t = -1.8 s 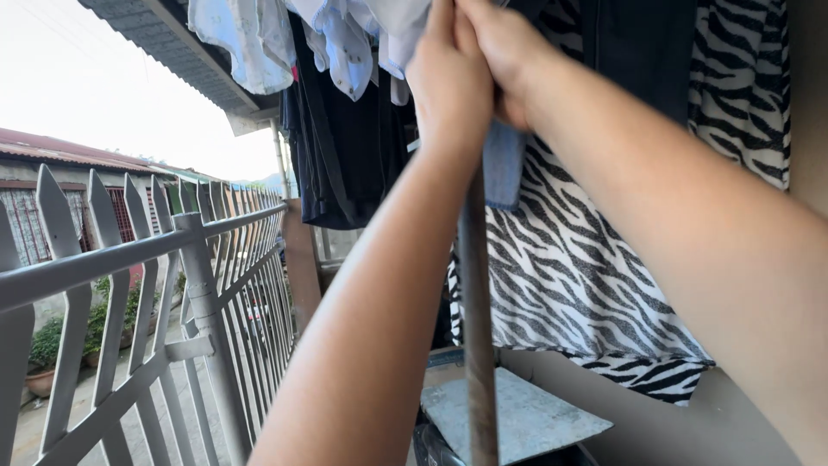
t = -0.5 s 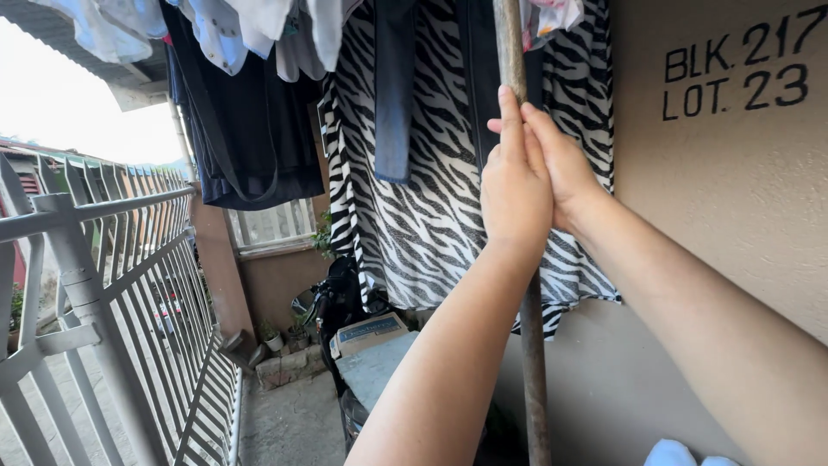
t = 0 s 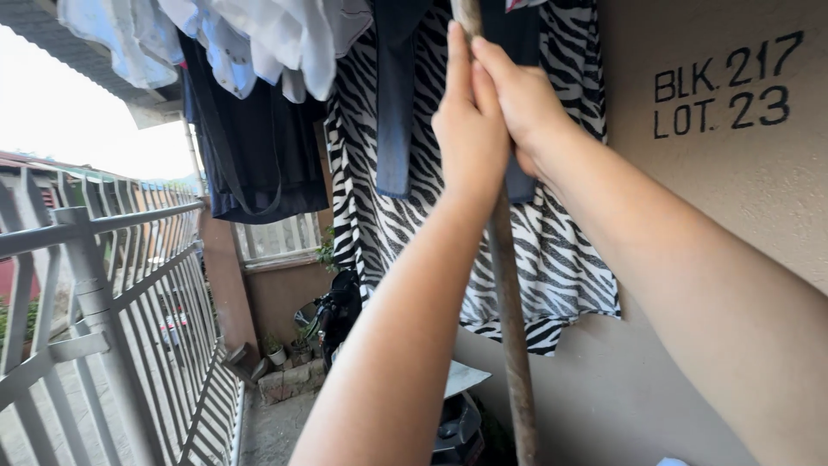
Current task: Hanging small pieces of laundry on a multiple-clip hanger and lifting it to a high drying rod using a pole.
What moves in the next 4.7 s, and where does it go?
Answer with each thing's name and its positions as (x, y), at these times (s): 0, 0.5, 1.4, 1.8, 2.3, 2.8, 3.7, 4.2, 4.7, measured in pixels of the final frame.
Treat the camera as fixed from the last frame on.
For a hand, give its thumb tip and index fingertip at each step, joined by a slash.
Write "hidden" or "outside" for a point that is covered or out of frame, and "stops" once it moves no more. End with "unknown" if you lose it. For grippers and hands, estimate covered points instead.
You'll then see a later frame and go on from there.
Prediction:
wooden pole with pink hook tip: (499, 233) (447, 223) (449, 223) (453, 232) (448, 239) (405, 321) (497, 357) (499, 351) (451, 270)
green clip hanger with pastel baby clothes: (520, 5) (496, 6) outside outside (370, 11) (313, 163) (429, 219) (453, 135) (411, 60)
left hand: (482, 64)/(450, 20) outside outside/(426, 21) (440, 87)/(411, 47) (465, 314)/(442, 277) outside outside outside (450, 323)/(458, 324)
right hand: (482, 44)/(468, 78) outside/(395, 24) outside/(416, 21) (433, 68)/(423, 109) (454, 282)/(453, 317) outside outside outside (441, 295)/(448, 321)

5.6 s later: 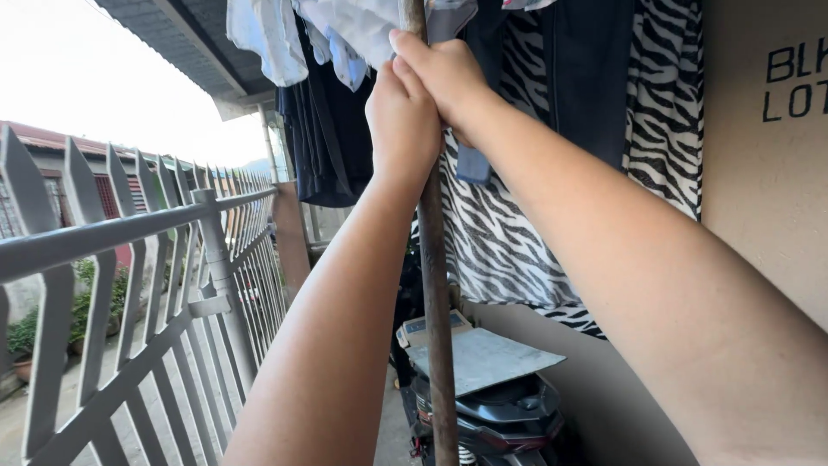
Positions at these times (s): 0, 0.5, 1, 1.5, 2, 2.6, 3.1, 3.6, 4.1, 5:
wooden pole with pink hook tip: (432, 233) (441, 252) (451, 255) (447, 254) (488, 290) outside hidden hidden hidden hidden
green clip hanger with pastel baby clothes: (446, 10) (503, 37) hidden hidden hidden hidden hidden hidden hidden hidden
left hand: (402, 57)/(415, 78) (410, 48)/(428, 70) (422, 18)/(441, 48) (417, 51)/(429, 71) (440, 95)/(457, 113) (775, 311)/(816, 350) unknown
right hand: (396, 35)/(398, 81) (407, 34)/(408, 71) (416, 20)/(423, 62) (412, 27)/(414, 60) (433, 73)/(448, 117) (793, 280)/(795, 305) unknown

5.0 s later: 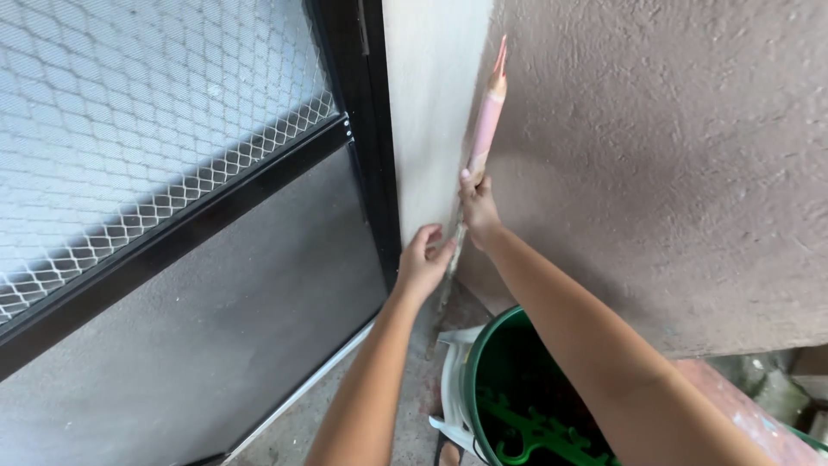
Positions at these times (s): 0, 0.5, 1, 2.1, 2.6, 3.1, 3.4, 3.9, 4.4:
pink clip hanger: hidden hidden (651, 418) (651, 418) (651, 418) (653, 407) (593, 370) (591, 377) (601, 389)
left hand: (455, 240)/(438, 225) (455, 259)/(443, 244) (509, 414)/(503, 373) outside outside (653, 418)/(655, 421) (581, 369)/(593, 376) (516, 330)/(522, 333) (585, 344)/(588, 352)
right hand: (462, 172)/(467, 179) (493, 207)/(483, 204) (546, 402)/(521, 370) outside outside (681, 443)/(677, 421) (617, 402)/(618, 367) (661, 368)/(648, 360) (659, 376)/(649, 358)

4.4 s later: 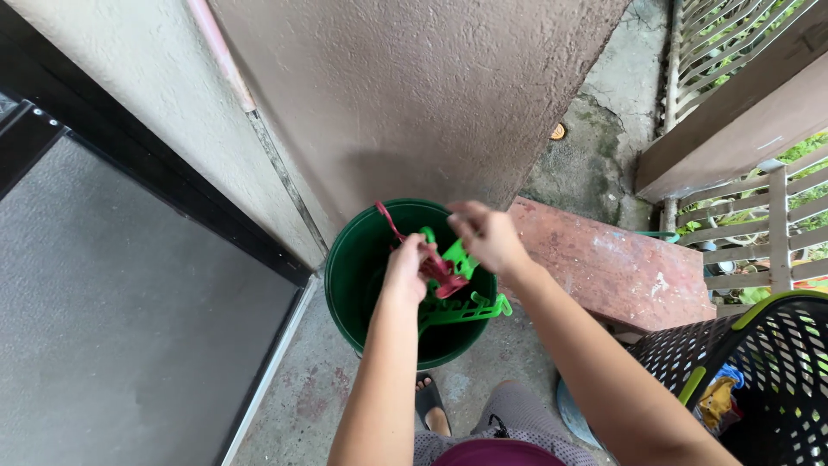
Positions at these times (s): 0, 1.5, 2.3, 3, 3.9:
pink clip hanger: (430, 263) (377, 385) outside outside outside
left hand: (421, 233)/(426, 239) (418, 418)/(379, 389) outside outside outside
right hand: (450, 229)/(445, 218) (589, 309)/(547, 288) outside outside outside

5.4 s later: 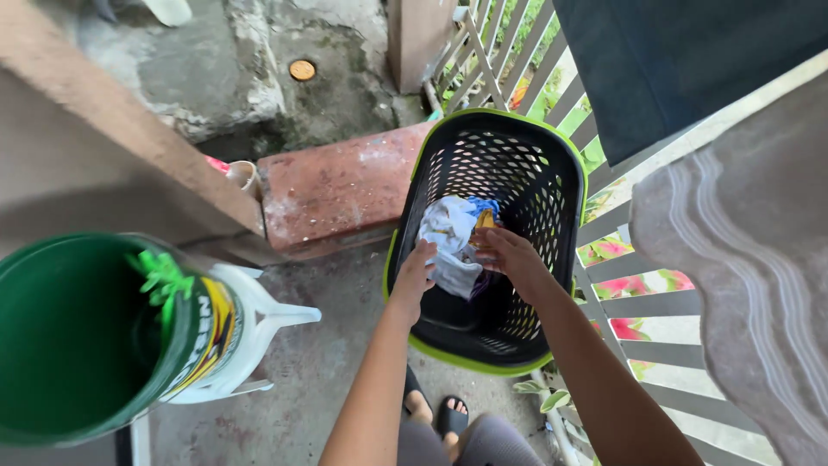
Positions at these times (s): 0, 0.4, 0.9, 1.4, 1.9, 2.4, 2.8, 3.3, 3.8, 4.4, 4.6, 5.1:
small white printed cloth: (448, 239) (448, 239) (451, 220) (470, 210) (469, 205) (341, 300) outside outside outside outside outside outside
left hand: (421, 244)/(433, 245) (440, 227)/(446, 236) (438, 222)/(429, 227) (438, 218)/(440, 230) (450, 178)/(449, 174) (297, 304)/(271, 304) outside outside outside outside outside outside
right hand: (491, 234)/(474, 236) (471, 231)/(465, 232) (450, 239)/(453, 225) (491, 159)/(488, 171) (463, 185)/(445, 168) (286, 267)/(288, 261) outside outside outside outside outside outside

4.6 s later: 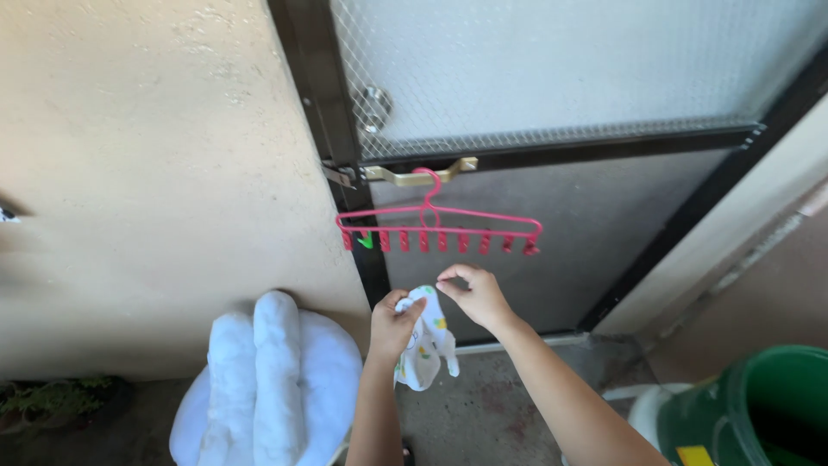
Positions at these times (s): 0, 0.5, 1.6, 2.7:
pink clip hanger: (436, 225) (461, 238) (462, 236) (464, 231)
small white printed cloth: (424, 337) (359, 309) (377, 302) (374, 296)
left hand: (424, 300)/(417, 302) (356, 270)/(359, 273) (371, 272)/(374, 264) (346, 259)/(355, 265)
right hand: (440, 286)/(443, 278) (375, 261)/(381, 234) (350, 262)/(358, 244) (346, 257)/(362, 253)

